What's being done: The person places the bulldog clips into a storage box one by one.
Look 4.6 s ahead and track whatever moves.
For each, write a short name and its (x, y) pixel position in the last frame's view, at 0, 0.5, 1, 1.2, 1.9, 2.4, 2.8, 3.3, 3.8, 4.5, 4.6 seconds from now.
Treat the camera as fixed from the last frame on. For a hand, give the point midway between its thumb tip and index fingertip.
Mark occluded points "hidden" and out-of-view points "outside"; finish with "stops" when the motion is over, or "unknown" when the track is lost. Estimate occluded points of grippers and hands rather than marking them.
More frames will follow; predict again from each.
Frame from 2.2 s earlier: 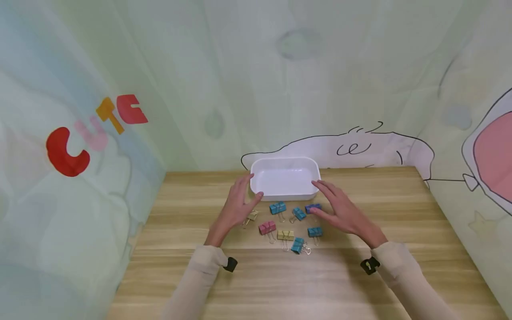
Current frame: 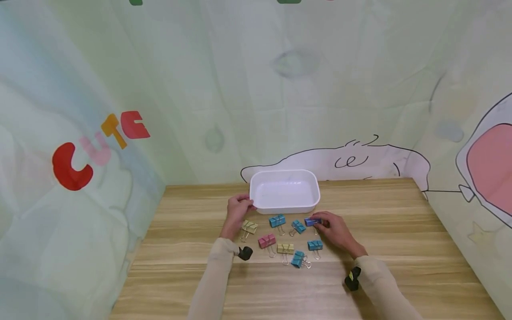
dark blue bulldog clip: (312, 221) (312, 223) (308, 214) (303, 198) (289, 176) (298, 202) stops
right hand: (302, 221) (302, 222) (299, 213) (294, 199) (281, 176) (282, 175) (285, 188) (289, 209) (290, 226) (291, 233) (291, 233)

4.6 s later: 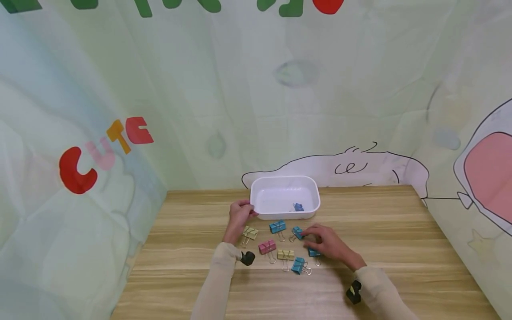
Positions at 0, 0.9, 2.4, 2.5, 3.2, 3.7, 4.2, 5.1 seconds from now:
teal bulldog clip: (298, 233) (298, 232) (295, 231) (293, 230) (284, 187) (272, 197) stops
right hand: (292, 238) (290, 236) (290, 230) (289, 227) (280, 185) (277, 185) (285, 192) (303, 238)

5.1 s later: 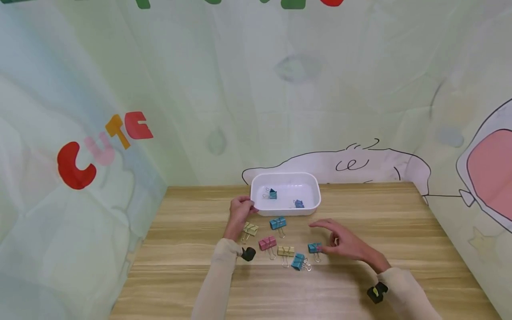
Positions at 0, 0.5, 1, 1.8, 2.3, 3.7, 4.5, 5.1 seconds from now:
teal bulldog clip: (314, 248) (315, 248) (310, 245) (299, 209) (289, 187) (264, 204) stops
right hand: (303, 235) (303, 247) (303, 244) (291, 211) (281, 189) (283, 209) (289, 257) (288, 260)

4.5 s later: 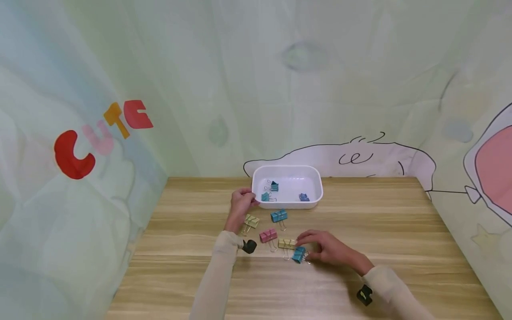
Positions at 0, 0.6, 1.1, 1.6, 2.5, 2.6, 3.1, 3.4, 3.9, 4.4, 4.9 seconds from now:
teal bulldog clip: (298, 254) (297, 256) (297, 254) (299, 219) (287, 181) (286, 185) (282, 191) stops
right hand: (290, 250) (288, 254) (290, 252) (293, 219) (279, 181) (279, 180) (283, 183) (283, 192) (281, 216) (275, 236) (274, 239)

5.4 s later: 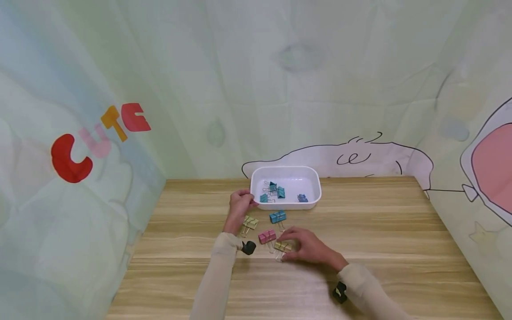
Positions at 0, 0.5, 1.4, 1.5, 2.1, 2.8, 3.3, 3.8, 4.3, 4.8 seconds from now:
yellow bulldog clip: (282, 246) (282, 246) (284, 217) (285, 212) (287, 183) (287, 198) stops
right hand: (270, 248) (274, 245) (276, 218) (276, 212) (279, 184) (279, 176) (272, 194) (269, 218) (268, 220) (270, 223)

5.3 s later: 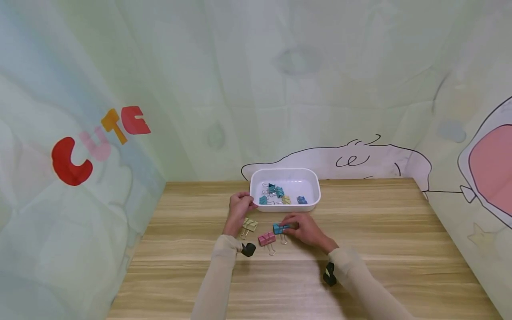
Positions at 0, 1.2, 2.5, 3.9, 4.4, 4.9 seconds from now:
large teal bulldog clip: (280, 228) (280, 231) (287, 179) hidden (297, 192) (297, 192)
right hand: (272, 228) (272, 231) (279, 179) (271, 183) (259, 214) (256, 233)

